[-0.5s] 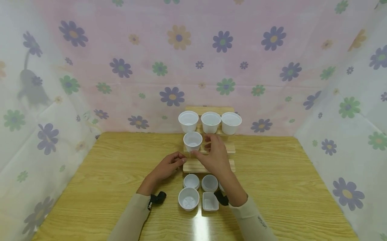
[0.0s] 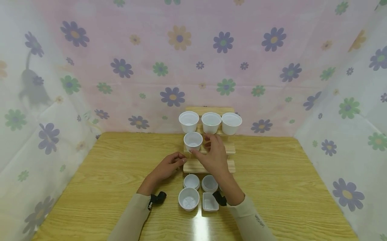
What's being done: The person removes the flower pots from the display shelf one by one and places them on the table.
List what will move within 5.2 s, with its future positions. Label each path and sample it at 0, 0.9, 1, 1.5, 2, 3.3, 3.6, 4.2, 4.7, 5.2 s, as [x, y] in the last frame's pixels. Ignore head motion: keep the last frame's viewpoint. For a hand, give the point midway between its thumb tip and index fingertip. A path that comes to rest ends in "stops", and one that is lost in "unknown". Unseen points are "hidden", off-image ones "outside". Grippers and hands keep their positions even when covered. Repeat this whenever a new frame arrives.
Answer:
white round flower pot: [193, 142] [193, 142] [193, 142] [192, 142] [191, 142] [192, 142] [193, 143] [199, 146] [203, 151] [207, 158]
right hand: [193, 144] [191, 143] [191, 143] [192, 144] [190, 142] [189, 142] [189, 143] [193, 145] [198, 151] [202, 158]

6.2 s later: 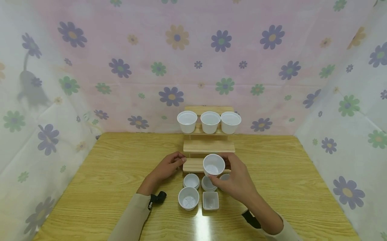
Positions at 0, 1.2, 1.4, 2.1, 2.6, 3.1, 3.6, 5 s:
white round flower pot: [213, 166] [224, 176] [226, 179] [231, 191] [232, 197] stops
right hand: [209, 167] [220, 176] [222, 179] [227, 193] [229, 200] [228, 202] [227, 202] [228, 180]

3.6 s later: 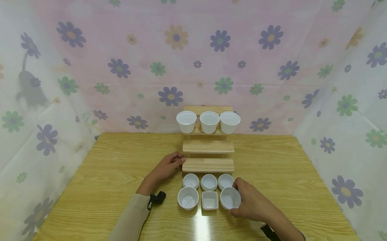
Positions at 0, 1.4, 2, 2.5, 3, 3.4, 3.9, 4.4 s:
right hand: [226, 202] [227, 180] [228, 171] [227, 165] [229, 154] [231, 145] [233, 137] [234, 132]

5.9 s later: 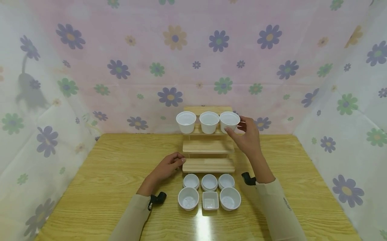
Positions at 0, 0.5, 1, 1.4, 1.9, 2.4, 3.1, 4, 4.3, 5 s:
white plastic flower pot with wide rim: [230, 123] [230, 122] [231, 123] [232, 124] [232, 126] [235, 128] [236, 134] [237, 143] [235, 147] [235, 154]
right hand: [228, 123] [227, 122] [228, 122] [230, 124] [230, 125] [232, 128] [233, 134] [232, 143] [230, 147] [230, 153]

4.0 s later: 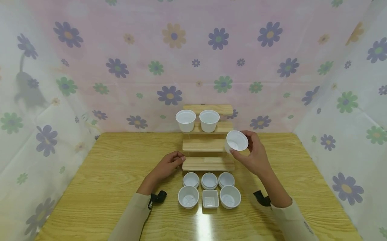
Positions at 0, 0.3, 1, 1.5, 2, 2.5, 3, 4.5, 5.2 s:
white plastic flower pot with wide rim: [236, 142] [235, 146] [235, 153] [237, 156] [241, 162] [245, 168] [245, 172] [245, 176] [246, 176]
right hand: [232, 142] [230, 146] [230, 152] [232, 156] [236, 161] [240, 167] [241, 171] [239, 176] [240, 166]

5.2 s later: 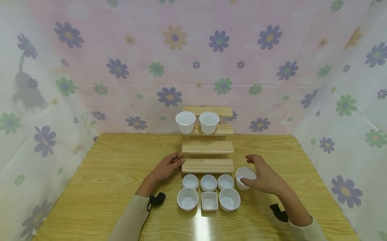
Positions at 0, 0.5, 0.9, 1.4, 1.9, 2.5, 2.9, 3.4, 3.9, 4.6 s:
right hand: [239, 167] [238, 159] [236, 154] [233, 149] [229, 142] [225, 132] [221, 127] [212, 122] [207, 119] [205, 120]

